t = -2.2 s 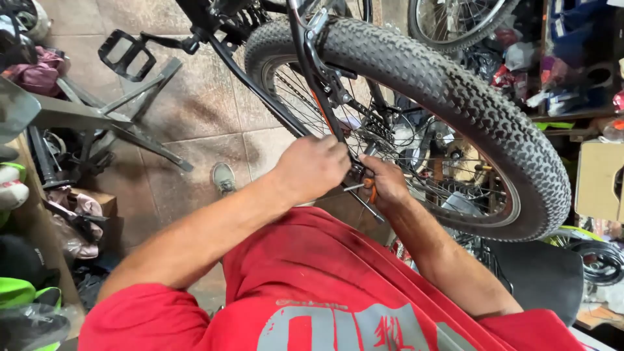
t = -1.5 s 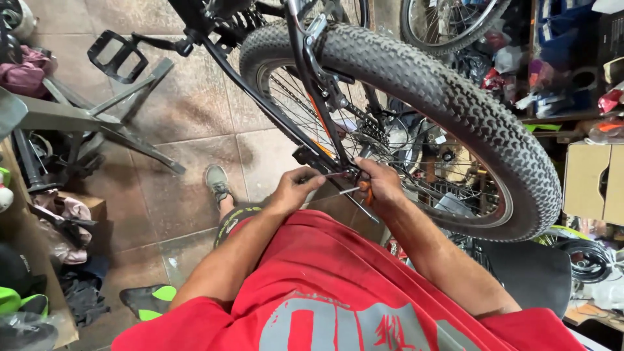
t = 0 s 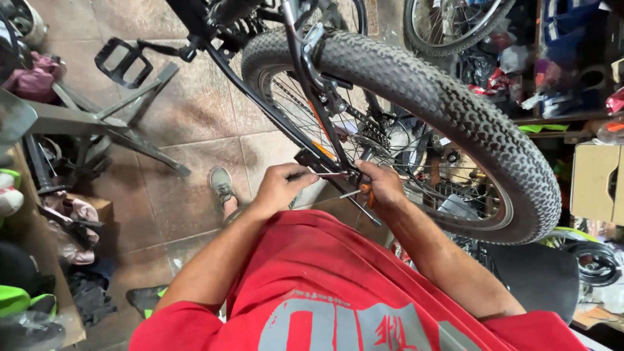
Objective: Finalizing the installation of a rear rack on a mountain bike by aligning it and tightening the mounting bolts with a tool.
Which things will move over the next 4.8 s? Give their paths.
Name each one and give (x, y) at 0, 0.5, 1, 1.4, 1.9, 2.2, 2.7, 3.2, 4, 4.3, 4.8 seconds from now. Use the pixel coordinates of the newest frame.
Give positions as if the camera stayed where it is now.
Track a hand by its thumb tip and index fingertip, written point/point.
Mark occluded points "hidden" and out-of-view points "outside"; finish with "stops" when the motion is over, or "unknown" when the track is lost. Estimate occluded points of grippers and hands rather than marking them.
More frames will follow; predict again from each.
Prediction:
orange T-handle hex key: (363, 189) (363, 190) (364, 192) (363, 192) (362, 190) (363, 189) (360, 212) (338, 215) (302, 194) (298, 187) (310, 183)
small ratchet wrench with black grip: (317, 175) (329, 182) (329, 180) (328, 179) (327, 173) (307, 175) (272, 179) (284, 130) hidden hidden hidden
left hand: (316, 177)/(312, 174) (335, 184)/(335, 186) (333, 182)/(332, 186) (332, 183)/(328, 187) (330, 178)/(320, 176) (334, 162)/(325, 172) (270, 187)/(275, 180) (309, 144)/(307, 134) (302, 141)/(304, 138) (323, 145)/(331, 138) (302, 137)/(295, 129)
right hand: (358, 161)/(366, 176) (357, 163)/(366, 176) (359, 164)/(368, 177) (359, 164)/(368, 178) (358, 163)/(365, 178) (356, 160)/(364, 171) (361, 184)/(359, 188) (344, 191)/(346, 185) (311, 168)/(309, 173) (313, 163)/(310, 169) (320, 157)/(317, 159)

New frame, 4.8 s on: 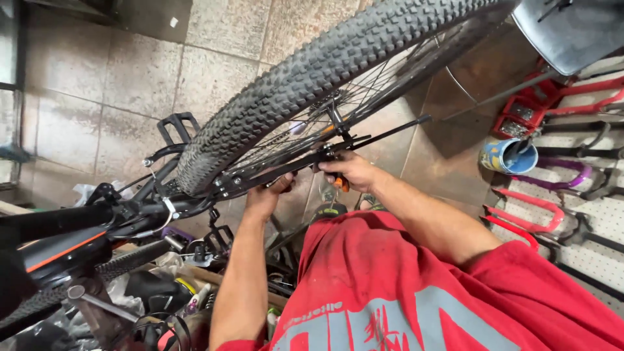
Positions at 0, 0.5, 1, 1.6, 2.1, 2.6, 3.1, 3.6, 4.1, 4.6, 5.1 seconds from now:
orange T-handle hex key: (337, 182) (340, 182) (342, 184) (350, 201) (373, 221) (352, 191) (346, 192) (340, 190) (339, 194) (343, 190) (345, 194)
left hand: (293, 174)/(288, 172) (309, 160)/(314, 149) (313, 147)/(316, 139) (308, 161)/(316, 148) (306, 158)/(315, 149) (311, 159)/(320, 153) (313, 160)/(320, 150) (309, 161)/(316, 147) (310, 164)/(318, 150) (316, 162)/(319, 153) (312, 166)/(318, 158)
right hand: (318, 164)/(321, 164) (321, 160)/(327, 159) (331, 164)/(333, 155) (345, 183)/(343, 179) (364, 225)/(359, 219) (344, 195)/(347, 180) (338, 193)/(342, 178) (333, 193)/(340, 178) (332, 189)/(334, 175) (347, 182)/(340, 190) (346, 185)/(340, 189)

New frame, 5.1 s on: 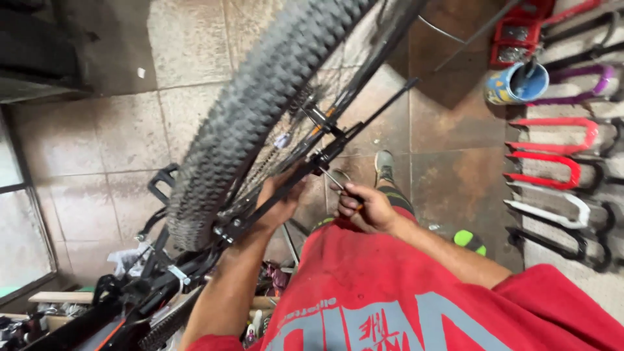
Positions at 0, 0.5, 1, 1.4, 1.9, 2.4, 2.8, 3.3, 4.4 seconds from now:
left hand: (305, 179)/(308, 168) (302, 177)/(303, 164) (303, 175)/(306, 167) (302, 179)/(301, 164) (302, 175)/(307, 175) (299, 177)/(307, 171) (299, 185)/(306, 194) (298, 184)/(300, 160) (297, 196)/(300, 199)
right hand: (347, 184)/(341, 191) (331, 193)/(329, 184) (337, 197)/(331, 188) (332, 195)/(328, 188) (333, 193)/(328, 183) (330, 197)/(328, 184) (331, 199)/(331, 186) (329, 197)/(327, 183) (338, 209)/(335, 185)

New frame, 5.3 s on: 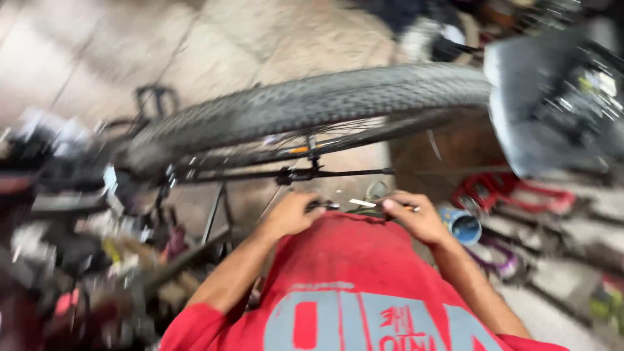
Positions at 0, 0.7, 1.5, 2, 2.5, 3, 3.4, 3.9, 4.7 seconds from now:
orange T-handle hex key: (380, 206) (354, 187) (437, 155) (393, 192) (335, 239) (303, 233) (306, 220) (307, 212) (301, 219)
small ratchet wrench with black grip: (322, 205) (302, 212) (413, 153) (387, 165) (307, 160) (317, 161) (313, 160) (309, 157) (315, 156)
left hand: (325, 210)/(323, 200) (306, 215)/(305, 205) (426, 155)/(416, 143) (414, 194)/(395, 196) (339, 246)/(328, 230) (313, 229)/(302, 210) (308, 210)/(300, 200) (311, 204)/(303, 199) (307, 211)/(301, 204)
right hand: (384, 203)/(377, 207) (343, 174)/(345, 176) (429, 167)/(431, 168) (395, 181)/(385, 188) (313, 164)/(299, 150) (322, 162)/(306, 152) (319, 164)/(304, 157) (319, 162)/(306, 158) (320, 151)/(319, 147)

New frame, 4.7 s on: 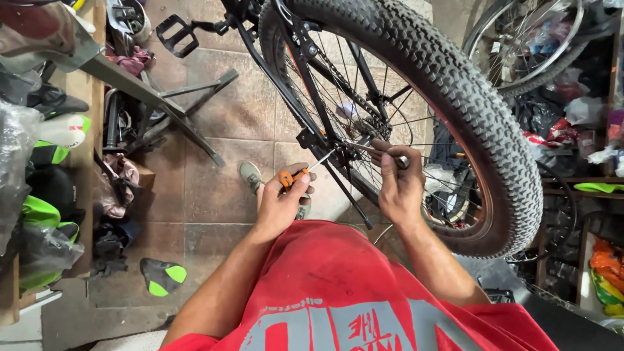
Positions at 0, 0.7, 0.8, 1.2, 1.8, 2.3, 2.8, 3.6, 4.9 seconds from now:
small ratchet wrench with black grip: (378, 153) (377, 154) (376, 156) (377, 156) (377, 156) (384, 158) (384, 160) (370, 158) (375, 166)
left hand: (309, 177)/(307, 167) (308, 174)/(309, 169) (309, 175)/(308, 169) (306, 174)/(309, 170) (317, 181)/(310, 168) (305, 186)/(286, 146) (300, 170)/(305, 158) stops
right hand: (386, 155)/(389, 152) (382, 155)/(384, 151) (379, 156)/(380, 153) (380, 156)/(380, 152) (380, 156)/(381, 153) (381, 156)/(381, 153) (380, 162)/(381, 156) (367, 161)/(363, 146) (372, 167)/(369, 158)

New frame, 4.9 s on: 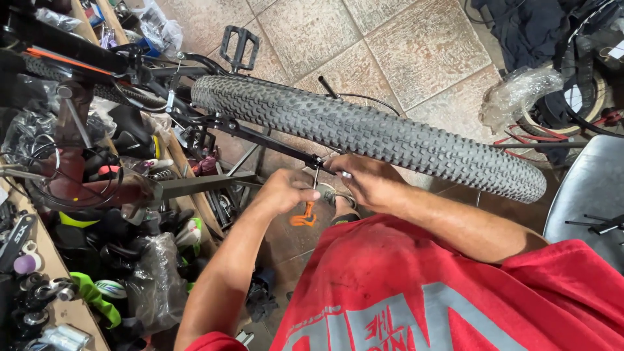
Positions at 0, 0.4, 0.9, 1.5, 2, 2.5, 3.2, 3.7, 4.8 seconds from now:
orange T-handle hex key: (308, 208) (305, 205) (308, 208) (304, 207) (319, 214) (336, 233) (313, 221) (298, 214) (301, 225)
small ratchet wrench with black grip: (341, 174) (342, 172) (341, 172) (338, 175) (356, 170) (360, 176) (352, 180) (323, 166) (411, 220)
left hand: (320, 197)/(314, 183) (316, 190)/(314, 181) (324, 186)/(317, 183) (319, 189)/(312, 179) (320, 193)/(318, 185) (339, 241)/(333, 219) (321, 226)/(315, 212) (306, 219)/(306, 204) (312, 228)/(310, 229)
right hand: (340, 175)/(330, 171) (341, 175)/(331, 169) (342, 175)/(331, 169) (337, 178)/(326, 173) (353, 173)/(345, 164) (348, 185)/(359, 178) (349, 184)/(346, 175) (307, 167)/(304, 164) (396, 224)/(398, 207)

